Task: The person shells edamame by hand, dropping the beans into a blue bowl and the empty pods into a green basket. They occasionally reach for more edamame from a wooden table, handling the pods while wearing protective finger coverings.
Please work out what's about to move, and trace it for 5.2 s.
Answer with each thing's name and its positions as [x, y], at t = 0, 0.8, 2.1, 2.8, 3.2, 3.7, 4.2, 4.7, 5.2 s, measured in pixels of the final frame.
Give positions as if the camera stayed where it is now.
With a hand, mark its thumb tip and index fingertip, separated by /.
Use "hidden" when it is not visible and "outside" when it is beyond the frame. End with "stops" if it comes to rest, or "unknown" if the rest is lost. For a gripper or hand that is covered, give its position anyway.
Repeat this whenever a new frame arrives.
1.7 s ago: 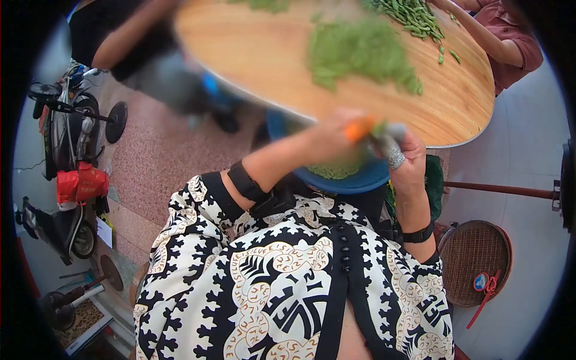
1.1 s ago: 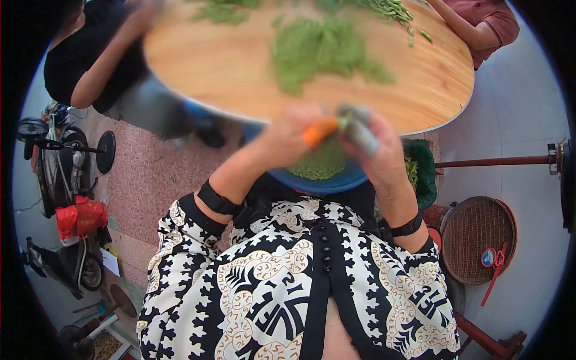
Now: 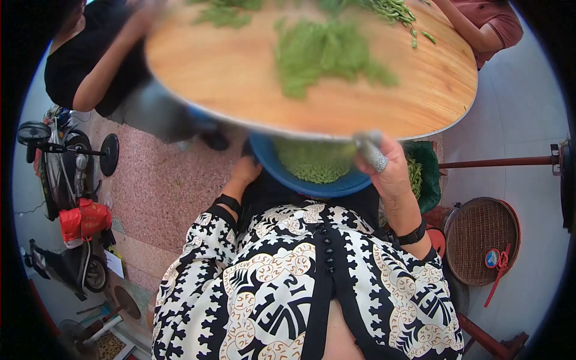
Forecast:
left hand: [262, 164]/[253, 162] [253, 163]/[246, 162] [343, 158]/[337, 144] [357, 159]/[345, 151] [358, 157]/[350, 161] [349, 155]/[341, 147] [359, 158]/[350, 154] [353, 142]/[347, 138] [345, 154]/[343, 144]
right hand: [366, 145]/[358, 139] [367, 143]/[359, 137] [367, 144]/[359, 139] [369, 158]/[362, 146] [372, 161]/[364, 150] [365, 151]/[360, 148] [363, 157]/[363, 146] [364, 151]/[363, 149] [353, 154]/[350, 149]

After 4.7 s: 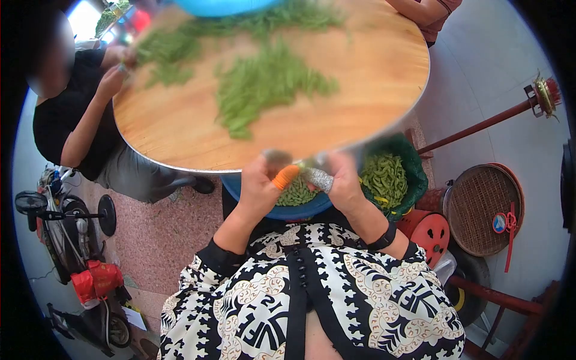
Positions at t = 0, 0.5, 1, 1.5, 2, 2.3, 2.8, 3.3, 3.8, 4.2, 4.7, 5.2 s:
green edamame pod: [300, 166] [295, 172] [289, 165] [293, 166] [297, 168] [298, 169] [292, 171] [289, 183] [286, 185] [293, 176] [290, 173] [286, 181]
left hand: [293, 167]/[289, 164] [290, 179]/[287, 170] [287, 174]/[285, 165] [281, 170]/[286, 162] [285, 175]/[283, 168] [288, 180]/[284, 169] [283, 177]/[281, 169] [285, 191]/[286, 179] [289, 197]/[297, 175] [296, 190]/[295, 178] [293, 185]/[292, 169] [294, 186]/[295, 175]
right hand: [304, 173]/[303, 171] [298, 177]/[295, 173] [294, 170]/[293, 167] [297, 168]/[297, 167] [293, 178]/[292, 175] [293, 176]/[292, 177] [293, 180]/[291, 178] [292, 193]/[294, 197] [297, 195]/[300, 191] [302, 186]/[301, 185] [297, 187]/[298, 182] [303, 185]/[307, 183]

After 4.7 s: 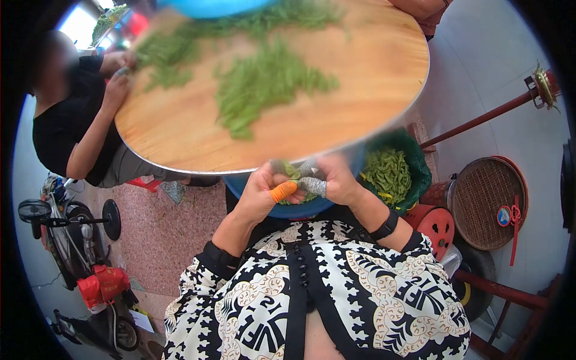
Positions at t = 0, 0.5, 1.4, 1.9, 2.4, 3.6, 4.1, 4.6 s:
green edamame pod: hidden hidden hidden hidden [266, 137] [283, 133] [284, 132] [281, 142]
left hand: [295, 183]/[295, 168] [297, 184]/[298, 173] [293, 222]/[283, 227] [229, 143]/[227, 135] [259, 144]/[264, 148] [278, 149]/[273, 137] [276, 146]/[271, 137] [278, 157]/[273, 146]
right hand: [299, 186]/[300, 180] [306, 183]/[310, 181] [373, 175]/[373, 172] [307, 163]/[302, 153] [289, 147]/[277, 141] [288, 145]/[282, 142] [286, 144]/[283, 146] [284, 152]/[280, 155]

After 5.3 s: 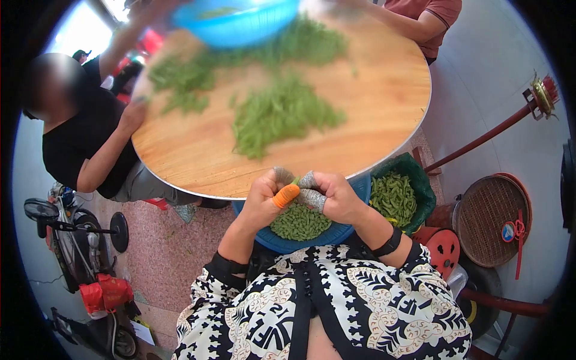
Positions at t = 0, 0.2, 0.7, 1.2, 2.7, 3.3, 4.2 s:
green edamame pod: [296, 182] [294, 189] [295, 194] hidden hidden hidden hidden
left hand: [293, 183]/[292, 182] [292, 185]/[295, 188] [289, 199]/[296, 194] [272, 202]/[291, 191] [295, 187]/[291, 177] [298, 186]/[293, 178] [299, 175]/[288, 177]
right hand: [299, 195]/[297, 194] [303, 197]/[301, 198] [307, 205]/[305, 202] [411, 198]/[411, 195] [313, 178]/[305, 186] [314, 178]/[305, 179] [303, 168]/[302, 169]

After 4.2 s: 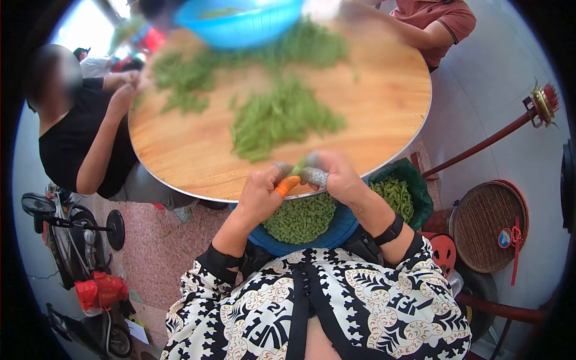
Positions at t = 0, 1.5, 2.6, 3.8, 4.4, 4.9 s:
left hand: [298, 180]/[287, 182] [290, 162]/[300, 158] [296, 173]/[294, 170] [300, 176]/[307, 183] [294, 176]/[295, 181] [289, 178]/[291, 178]
right hand: [302, 173]/[301, 174] [310, 172]/[302, 166] [312, 170]/[307, 168] [306, 175]/[301, 171] [303, 180]/[299, 174] [303, 187]/[301, 180]

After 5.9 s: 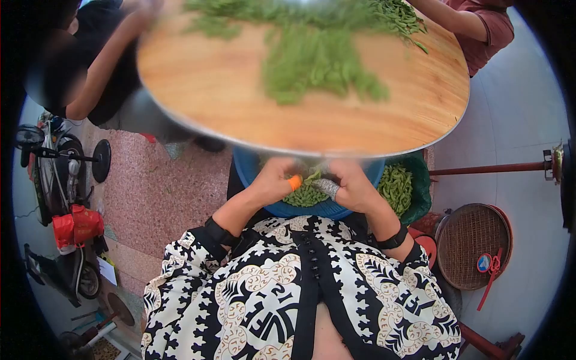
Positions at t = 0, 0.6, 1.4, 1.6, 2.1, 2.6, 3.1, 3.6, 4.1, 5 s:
green edamame pod: [312, 176] [349, 175] hidden hidden hidden hidden hidden hidden hidden hidden
green edamame pod: hidden hidden hidden hidden [328, 134] [334, 132] [331, 136] [335, 135] [323, 146] hidden
left hand: [299, 179]/[309, 173] [314, 186]/[317, 179] [311, 124]/[310, 113] [291, 103]/[287, 92] [323, 131]/[322, 128] [326, 136]/[325, 129] [321, 148]/[320, 134] [320, 133]/[326, 143] [325, 139]/[328, 142] [336, 99]/[334, 92]
right hand: [321, 184]/[318, 176] [350, 183]/[347, 176] [377, 193]/[374, 184] [366, 169]/[362, 161] [340, 147]/[331, 143] [336, 146]/[331, 143] [337, 148]/[331, 145] [340, 151]/[336, 147] [333, 163]/[329, 160] [393, 169]/[391, 162]

